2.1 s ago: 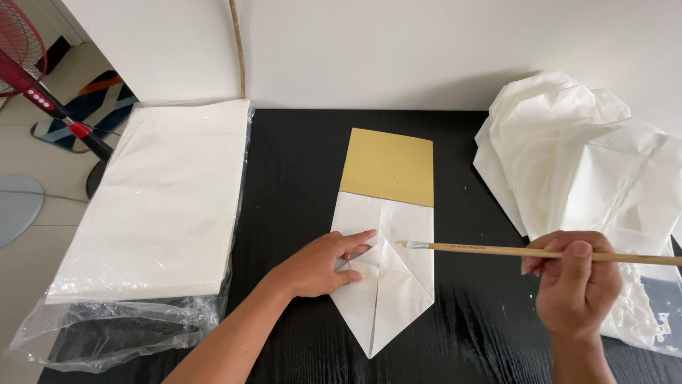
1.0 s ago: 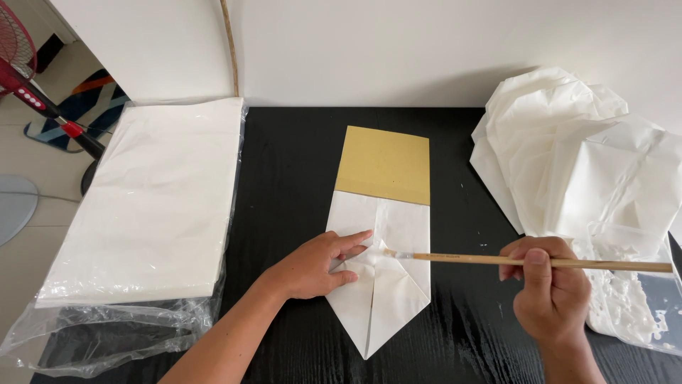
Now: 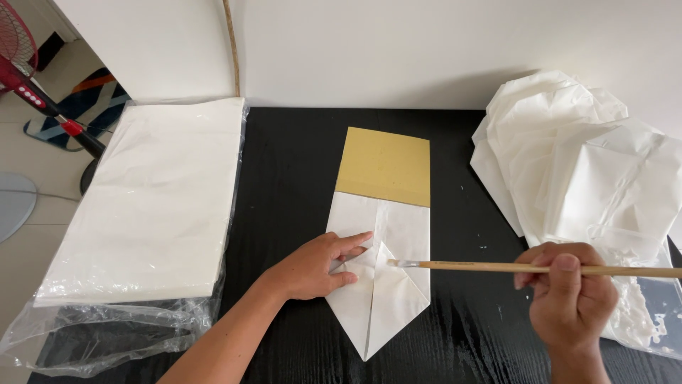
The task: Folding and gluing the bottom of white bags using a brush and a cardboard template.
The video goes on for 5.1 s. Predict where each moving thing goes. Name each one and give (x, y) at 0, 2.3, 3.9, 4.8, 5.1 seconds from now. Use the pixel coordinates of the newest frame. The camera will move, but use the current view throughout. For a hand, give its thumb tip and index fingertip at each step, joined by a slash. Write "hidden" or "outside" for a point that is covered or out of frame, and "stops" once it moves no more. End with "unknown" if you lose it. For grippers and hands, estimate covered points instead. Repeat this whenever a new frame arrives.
wooden-handled glue brush: (538, 269) (665, 348) (650, 349) stops
white paper bag: (378, 267) (373, 267) (375, 262) (373, 324) (373, 327)
left hand: (353, 280)/(370, 233) (392, 316)/(381, 290) (363, 364)/(359, 287) outside outside
right hand: (565, 251)/(539, 268) outside outside/(475, 356) outside outside

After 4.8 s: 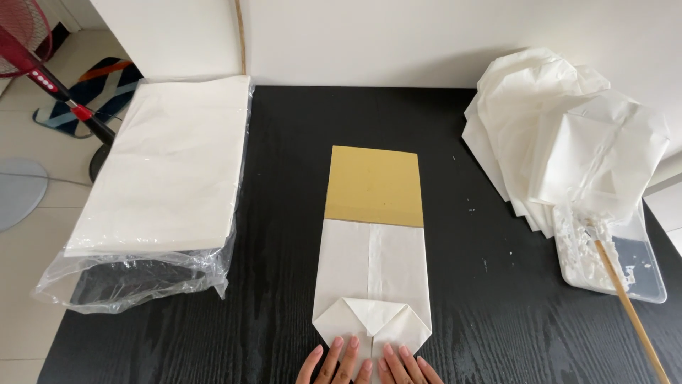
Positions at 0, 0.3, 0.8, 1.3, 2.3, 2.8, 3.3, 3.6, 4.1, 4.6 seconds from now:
white paper bag: (373, 290) (373, 293) (375, 291) (376, 285) (386, 266) (389, 265) (391, 265) (390, 264) (389, 266) (386, 258)
left hand: (370, 379)/(369, 354) (372, 378)/(374, 365) (384, 357)/(360, 370) (365, 351)/(354, 358) (361, 315)/(368, 317) (388, 297)/(362, 301) (392, 296)/(356, 294) (391, 295)/(356, 297) (393, 298)/(358, 298) (387, 282)/(356, 283)
right hand: (382, 375)/(381, 357) (378, 376)/(380, 360) (390, 366)/(389, 363) (389, 356)/(391, 350) (393, 324)/(403, 326) (390, 308)/(410, 325) (389, 334)/(409, 325) (354, 316)/(397, 316) (385, 329)/(415, 326) (471, 370)/outside

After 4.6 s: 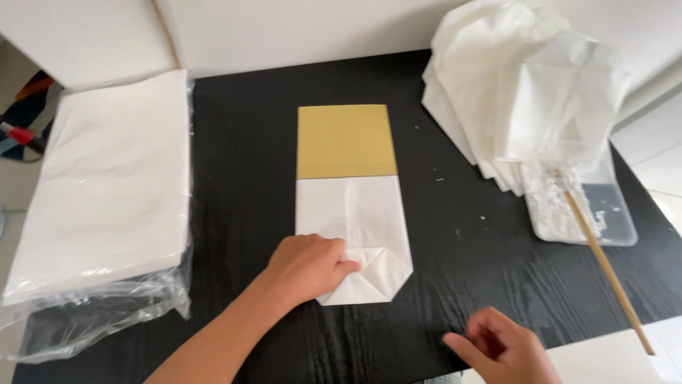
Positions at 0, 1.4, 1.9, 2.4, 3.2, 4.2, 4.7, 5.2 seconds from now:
wooden-handled glue brush: (603, 261) outside outside outside (480, 280) (469, 276) (463, 274) (463, 275)
white paper bag: (353, 239) (324, 245) (334, 245) (339, 246) (348, 239) stops
left hand: (357, 264)/(325, 270) (316, 313)/(308, 309) (327, 314)/(316, 317) (333, 319)/(324, 324) (353, 329)/(364, 329) (353, 330)/(361, 330) (355, 331)/(361, 330) (354, 334)/(354, 335)
right hand: (452, 335)/(482, 348) outside outside outside (537, 265)/(520, 276) (510, 267)/(498, 274) (509, 262)/(495, 272) (507, 262)/(495, 271)

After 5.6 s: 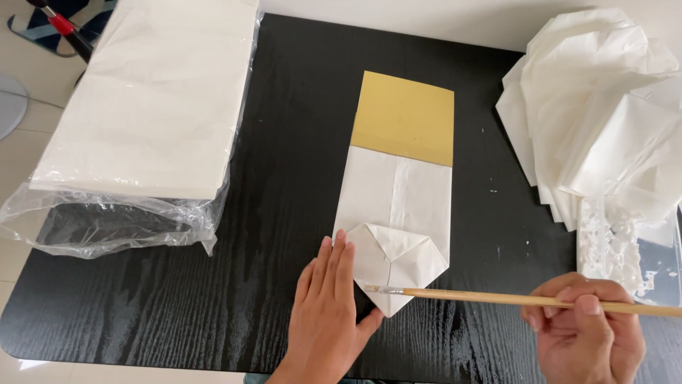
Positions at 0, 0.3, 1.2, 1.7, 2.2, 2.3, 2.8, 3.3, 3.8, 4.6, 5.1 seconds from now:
wooden-handled glue brush: (527, 301) (531, 312) (538, 319) (538, 319) (540, 323) (546, 330) (551, 334) (550, 312) (534, 289) (554, 292) (558, 343)
left hand: (384, 307)/(351, 247) (380, 303)/(361, 248) (380, 302)/(362, 247) (379, 304)/(361, 247) (382, 305)/(361, 248) (383, 307)/(361, 247) (384, 306)/(361, 247) (384, 306)/(364, 249) (383, 311)/(375, 257) stops
right hand: (583, 299)/(564, 308) (601, 305)/(584, 317) (609, 317)/(589, 327) (608, 318)/(588, 329) (612, 324)/(588, 332) (616, 330)/(591, 337) (627, 336)/(601, 345) (618, 301)/(615, 321) (588, 267)/(583, 289) (617, 274)/(598, 301) (642, 354)/outside

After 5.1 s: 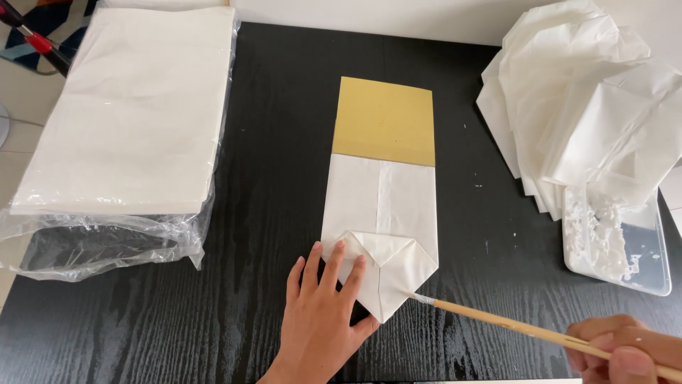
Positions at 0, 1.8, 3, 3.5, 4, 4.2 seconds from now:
wooden-handled glue brush: (543, 334) (512, 350) hidden (658, 285) (663, 312) (659, 302)
left hand: (378, 317)/(362, 260) (380, 318)/(361, 261) (379, 321)/(362, 258) (388, 303)/(355, 248) (388, 274)/(359, 219) (391, 266)/(371, 233)
right hand: (622, 340)/(592, 381) (584, 377)/outside unknown

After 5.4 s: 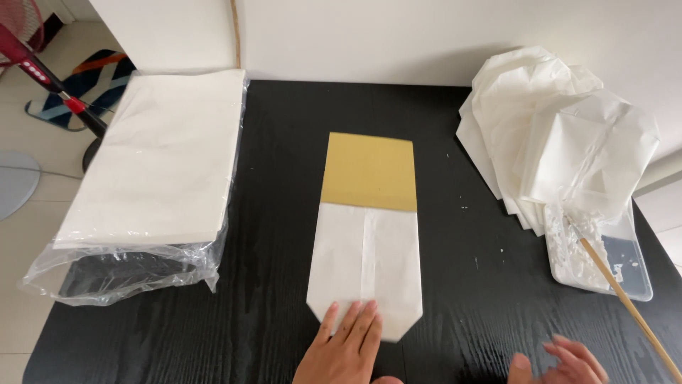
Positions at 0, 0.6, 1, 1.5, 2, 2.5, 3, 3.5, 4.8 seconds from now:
white paper bag: (365, 271) (356, 289) (353, 289) (360, 291) (363, 291) (350, 348) (353, 337) (350, 323) (354, 240)
yellow cardboard template: (370, 173) (369, 189) (364, 193) (373, 196) (391, 188) (371, 273) (379, 269) (386, 248) (417, 192)
left hand: outside/(377, 319) (397, 314)/(329, 268) (411, 333)/(320, 270) (415, 348)/(327, 269) (418, 351)/(331, 266) (355, 355)/(318, 338) (377, 305)/(325, 216) (369, 268)/(316, 204) (360, 255)/(349, 285)

